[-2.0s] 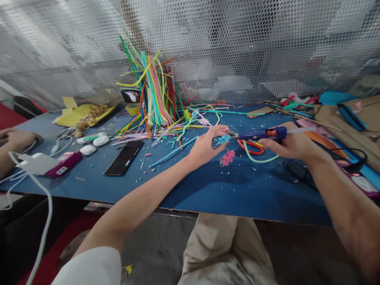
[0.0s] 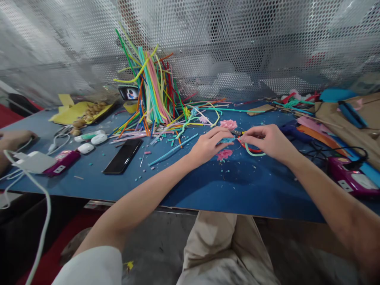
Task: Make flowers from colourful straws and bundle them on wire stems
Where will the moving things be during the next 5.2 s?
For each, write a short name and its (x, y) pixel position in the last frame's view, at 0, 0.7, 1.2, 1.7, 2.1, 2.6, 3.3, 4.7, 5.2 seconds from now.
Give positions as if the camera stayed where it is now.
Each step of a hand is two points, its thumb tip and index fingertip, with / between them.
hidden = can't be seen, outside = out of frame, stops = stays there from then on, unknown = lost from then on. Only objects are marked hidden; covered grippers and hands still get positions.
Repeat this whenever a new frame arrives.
mint green pipe cleaner: (251, 153) (249, 155) (250, 154) (248, 151) (247, 152) (242, 147) (242, 147) (231, 117) (226, 119)
left hand: (230, 144)/(234, 138) (232, 147)/(236, 141) (233, 148)/(237, 140) (231, 144)/(233, 136) (231, 143)/(231, 131) (229, 141)/(232, 140) (229, 142)/(230, 142) (234, 139)/(233, 142) (230, 137)/(230, 139)
right hand: (240, 139)/(241, 143) (237, 142)/(238, 146) (238, 142)/(238, 145) (242, 140)/(242, 142) (241, 139)/(243, 143) (240, 141)/(241, 143) (241, 141)/(241, 142) (238, 135)/(236, 138) (238, 135)/(234, 137)

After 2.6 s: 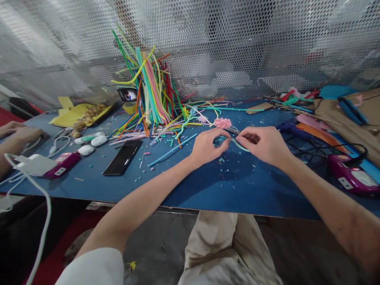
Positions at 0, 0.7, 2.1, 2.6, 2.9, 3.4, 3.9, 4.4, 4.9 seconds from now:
pink and blue flower sprig on wire stems: (226, 135) (226, 135) (227, 136) (223, 132) (211, 125) (227, 131) (233, 133) (239, 137) (245, 135)
mint green pipe cleaner: (241, 146) (241, 146) (229, 116) (225, 118) (216, 115) (233, 135) (216, 105) (226, 125) (225, 126)
left hand: (228, 140)/(230, 139) (228, 141)/(229, 141) (232, 138)/(231, 141) (228, 136)/(228, 138) (218, 129)/(218, 129) (230, 141)/(232, 137) (232, 145)/(235, 141) (236, 149)/(237, 148) (230, 146)/(232, 147)
right hand: (239, 140)/(240, 142) (240, 140)/(240, 141) (237, 134)/(235, 138) (236, 135)/(233, 136) (240, 140)/(237, 144) (239, 136)/(238, 135) (243, 136)/(240, 139) (250, 145)/(246, 142) (248, 143)/(250, 142)

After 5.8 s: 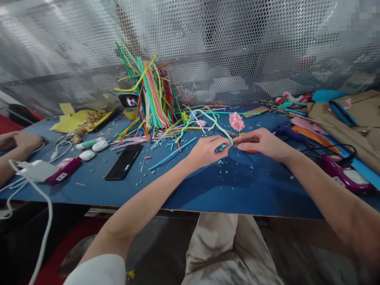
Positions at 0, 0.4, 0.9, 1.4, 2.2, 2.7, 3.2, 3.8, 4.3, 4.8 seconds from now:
pink and blue flower sprig on wire stems: (233, 135) (234, 134) (220, 126) (229, 133) (216, 127) (222, 129) (218, 127) (222, 130) (224, 134) (227, 135)
mint green pipe cleaner: (218, 125) (196, 82) (202, 89) (192, 111) (232, 175) (217, 172) (218, 172) (217, 171) (219, 172) (215, 177)
left hand: (227, 147)/(229, 147) (226, 146)/(230, 145) (216, 135)/(218, 134) (222, 141)/(224, 139) (220, 130)/(221, 133) (225, 134)/(226, 136) (222, 133)/(222, 134) (221, 132)/(221, 134) (223, 131)/(222, 134) (226, 133)/(227, 137)

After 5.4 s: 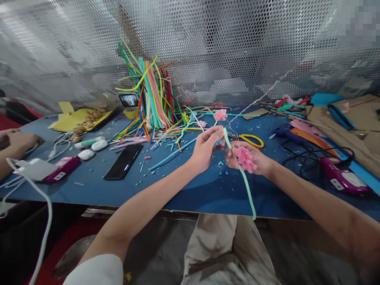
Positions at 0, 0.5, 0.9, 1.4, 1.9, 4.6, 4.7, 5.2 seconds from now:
pink and blue flower sprig on wire stems: (227, 136) (234, 144) (236, 145) (230, 142) (230, 142) (260, 113) stops
mint green pipe cleaner: (242, 172) (261, 146) (259, 146) (249, 128) (247, 130) (239, 124) stops
left hand: (226, 131)/(224, 134) (231, 138)/(227, 144) (232, 141)/(229, 147) (226, 134)/(228, 136) (231, 143)/(231, 140) unknown
right hand: (232, 151)/(231, 157) (254, 132)/(253, 139) (249, 132)/(247, 139) (246, 129)/(244, 132) (247, 130)/(244, 132) (262, 118)/(258, 123) stops

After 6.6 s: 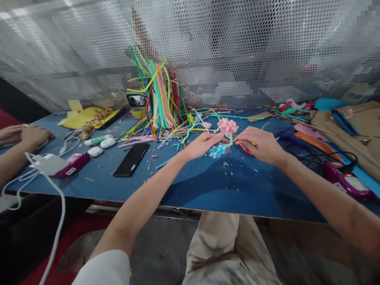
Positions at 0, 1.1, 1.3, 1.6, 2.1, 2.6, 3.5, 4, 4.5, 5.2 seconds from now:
pink and blue flower sprig on wire stems: (226, 139) (227, 135) (228, 135) (233, 133) (234, 132) (224, 125) (226, 131) (211, 130) stops
mint green pipe cleaner: (231, 139) (238, 129) (238, 129) (242, 123) (250, 100) (225, 91) (201, 93) (229, 126) (253, 147) (263, 149)
right hand: (239, 143)/(232, 144) (238, 140)/(232, 139) (239, 139)/(234, 138) (247, 133)/(240, 130) (232, 105)/(233, 122) (258, 82)/(230, 101) (213, 120)/(218, 121) (212, 122)/(213, 116) (227, 140)/(220, 138) (232, 144)/(228, 144)

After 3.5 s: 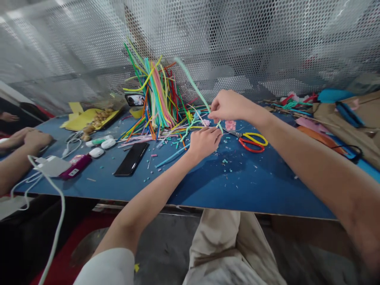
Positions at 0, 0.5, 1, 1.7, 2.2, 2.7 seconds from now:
pink and blue flower sprig on wire stems: (224, 127) (209, 127) (213, 127) (211, 126) (212, 125) (202, 121)
mint green pipe cleaner: (197, 89) (227, 122) (251, 143) (261, 145) (256, 124) (250, 124)
left hand: (221, 134)/(220, 135) (214, 128)/(213, 131) (213, 127)/(214, 130) (214, 125)/(215, 131) (211, 122)/(211, 125) (205, 118)/(203, 122)
right hand: (211, 117)/(216, 118) (209, 119)/(209, 113) (225, 137)/(217, 136) (230, 141)/(226, 141) (243, 126)/(241, 128) (252, 127)/(246, 128)

